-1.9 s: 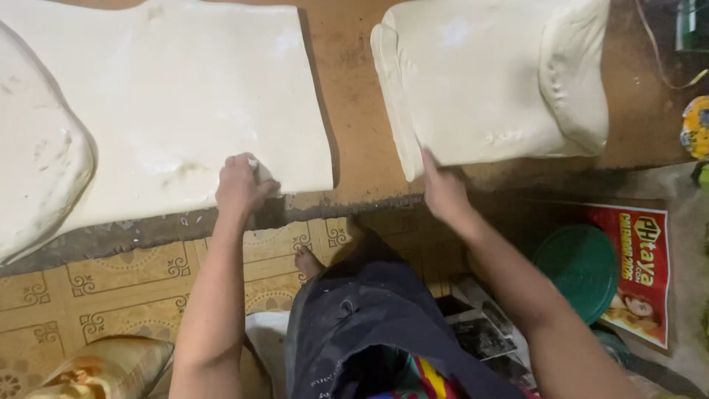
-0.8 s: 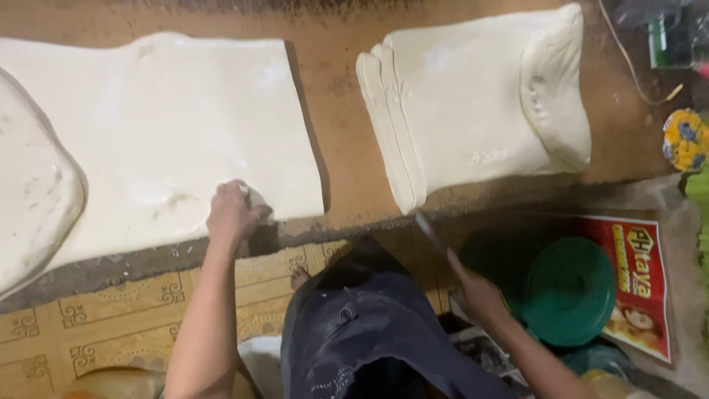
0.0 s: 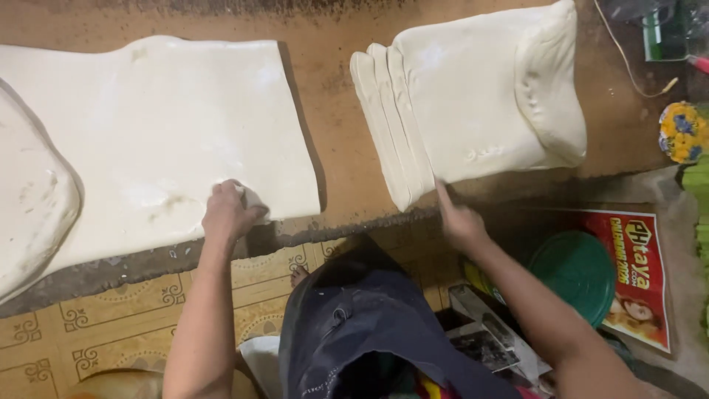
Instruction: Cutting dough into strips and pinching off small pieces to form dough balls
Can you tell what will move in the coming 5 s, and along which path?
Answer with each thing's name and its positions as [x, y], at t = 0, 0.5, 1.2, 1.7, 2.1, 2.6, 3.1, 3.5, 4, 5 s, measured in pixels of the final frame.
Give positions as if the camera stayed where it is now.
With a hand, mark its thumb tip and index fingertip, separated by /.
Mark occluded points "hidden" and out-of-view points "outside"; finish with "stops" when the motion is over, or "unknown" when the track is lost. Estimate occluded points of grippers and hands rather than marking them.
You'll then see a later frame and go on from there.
long thin knife: [433, 174] [413, 55] [448, 248] [442, 110] stops
dough strip: [377, 131] [377, 131] [377, 131] [377, 131] [377, 131] [379, 142] [329, 136] [226, 110] [232, 124] [177, 58]
left hand: [264, 214]/[240, 192] [262, 213]/[238, 194] [257, 212]/[240, 204] [309, 187]/[297, 172] [393, 93]/[370, 90] [381, 147]/[340, 128] [265, 157]/[250, 136] [182, 148]/[136, 92] [264, 163]/[265, 159] [90, 106]/[90, 76]
right hand: [447, 222]/[436, 179] [423, 95]/[422, 61] [471, 300]/[464, 267] [403, 256]/[383, 247] [351, 82]/[337, 80] [342, 93]/[348, 83] [397, 113]/[430, 117] [256, 89]/[292, 76] [296, 168]/[295, 155] [213, 9]/[247, 6]

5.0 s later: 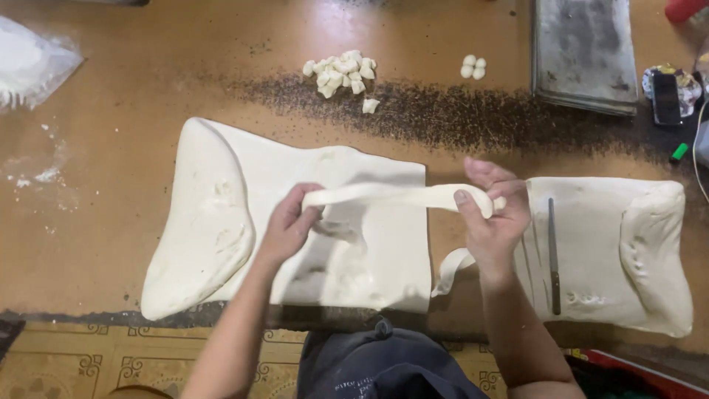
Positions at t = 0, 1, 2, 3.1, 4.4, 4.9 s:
dough strip: [393, 195] [395, 213] [377, 198] [323, 220] [360, 227] [362, 209]
left hand: [317, 209]/[324, 190] [406, 219]/[401, 214] [399, 203]/[402, 196] [391, 220]/[378, 227] [376, 228]/[385, 220] [369, 212]/[360, 220]
right hand: [457, 191]/[486, 197] [390, 232]/[395, 201] [374, 175]/[387, 165] [381, 181]/[396, 190] [377, 183]/[392, 170] [371, 183]/[387, 192]

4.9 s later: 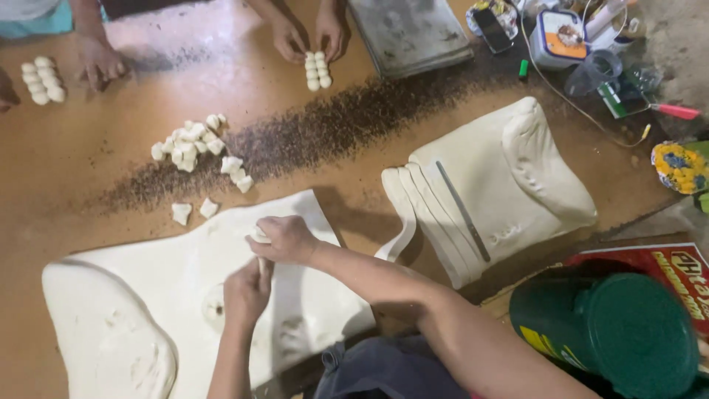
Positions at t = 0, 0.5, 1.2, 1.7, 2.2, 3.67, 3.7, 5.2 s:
dough strip: [261, 260] [234, 248] [253, 257] [242, 257] [230, 253] [239, 255] [248, 249] [252, 236]
left hand: [266, 261]/[265, 271] [237, 260]/[245, 253] [258, 268]/[263, 264] [241, 255]/[242, 240] [238, 261]/[212, 223] [247, 260]/[246, 243] [253, 263]/[254, 248] [265, 238]/[263, 232]
right hand: [248, 237]/[270, 237] [226, 267]/[228, 238] [240, 255]/[253, 243] [236, 259]/[229, 248] [232, 265]/[230, 257] [231, 263]/[236, 243] [234, 259]/[245, 243] [281, 230]/[264, 190]

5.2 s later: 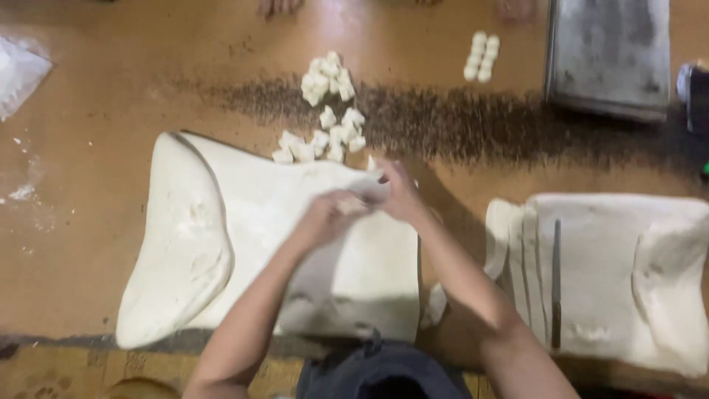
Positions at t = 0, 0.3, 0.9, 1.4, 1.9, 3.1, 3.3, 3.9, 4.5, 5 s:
dough strip: [495, 253] [495, 253] [495, 253] [490, 262] [400, 254] [308, 246] [329, 256] [304, 246] stops
bunch of pinched dough pieces: [327, 139] [338, 141] [321, 79] stops
left hand: [363, 214]/[364, 206] [320, 172]/[312, 149] [371, 228]/[368, 205] [448, 324]/[444, 280] [315, 249]/[316, 227] [386, 235]/[377, 235] [370, 222]/[358, 206] [380, 243]/[376, 228] [377, 248]/[376, 242] [377, 240]/[374, 240]
right hand: [370, 205]/[376, 161] [357, 175]/[368, 120] [347, 199]/[346, 205] [494, 186]/[508, 182] [451, 256]/[464, 255] [382, 194]/[394, 206] [361, 205]/[374, 160] [377, 225]/[387, 168] [352, 220]/[372, 175] [369, 197]/[385, 199]

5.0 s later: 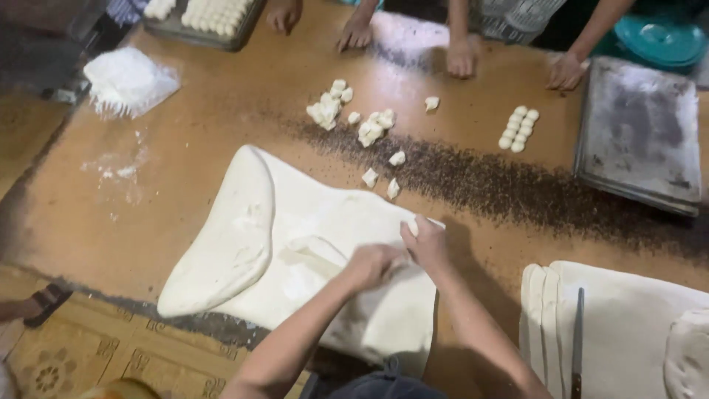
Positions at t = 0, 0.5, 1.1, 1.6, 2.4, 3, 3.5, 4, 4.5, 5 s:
dough strip: [332, 260] [334, 253] [329, 255] [371, 228] [376, 246] [382, 246] [386, 230] [378, 226] [377, 216] [394, 243]
left hand: [403, 264]/[400, 265] [396, 248]/[398, 242] [386, 249]/[385, 248] [370, 233]/[376, 210] [380, 253]/[374, 255] [386, 258]/[373, 265] [385, 239]/[392, 226] [371, 231]/[386, 196] [366, 237]/[381, 196] [400, 256]/[402, 235]
right hand: [402, 225]/[416, 230] [390, 232]/[401, 231] [379, 234]/[389, 233] [368, 232]/[372, 224] [380, 215]/[393, 218] [385, 222]/[399, 231] [375, 232]/[387, 222] [371, 228]/[377, 220] [370, 235]/[376, 202] [413, 228]/[418, 199]

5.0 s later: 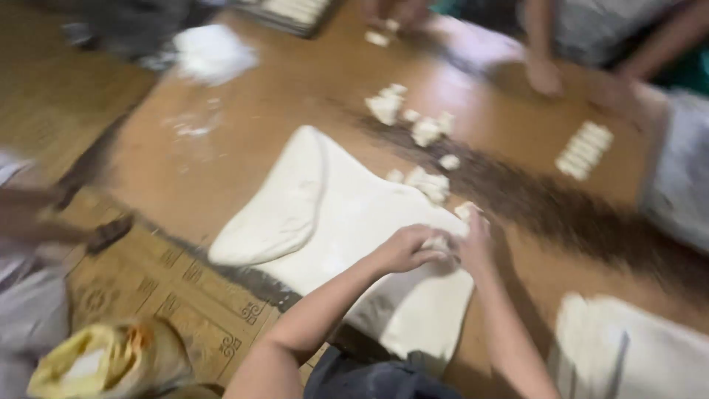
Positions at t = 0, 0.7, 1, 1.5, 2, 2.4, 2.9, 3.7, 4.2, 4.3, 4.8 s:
dough strip: [439, 245] [429, 227] [438, 243] [428, 228] [433, 237] [439, 256] hidden hidden hidden hidden hidden
dough strip: [569, 338] [569, 338] [569, 338] [569, 338] [569, 338] [569, 338] [569, 338] [552, 371] outside [567, 376] [394, 304]
bunch of pinched dough pieces: [424, 183] [424, 183] [424, 183] [424, 183] [424, 183] [424, 183] [450, 154] [461, 111] stops
left hand: [446, 256]/[452, 237] [416, 241]/[441, 207] [433, 254]/[427, 251] [427, 234]/[438, 213] [418, 244]/[451, 204] [444, 260]/[450, 258] [444, 171]/[445, 143] [450, 337]/[457, 315] outside/[527, 384] [495, 381]/[495, 354] [446, 328]/[464, 312]
right hand: [459, 235]/[470, 208] [422, 239]/[438, 218] [434, 231]/[442, 239] [422, 230]/[427, 221] [424, 240]/[430, 233] [447, 231]/[464, 225] [440, 167]/[458, 148] [563, 303]/[582, 289] outside [665, 395]/outside [449, 300]/[451, 313]

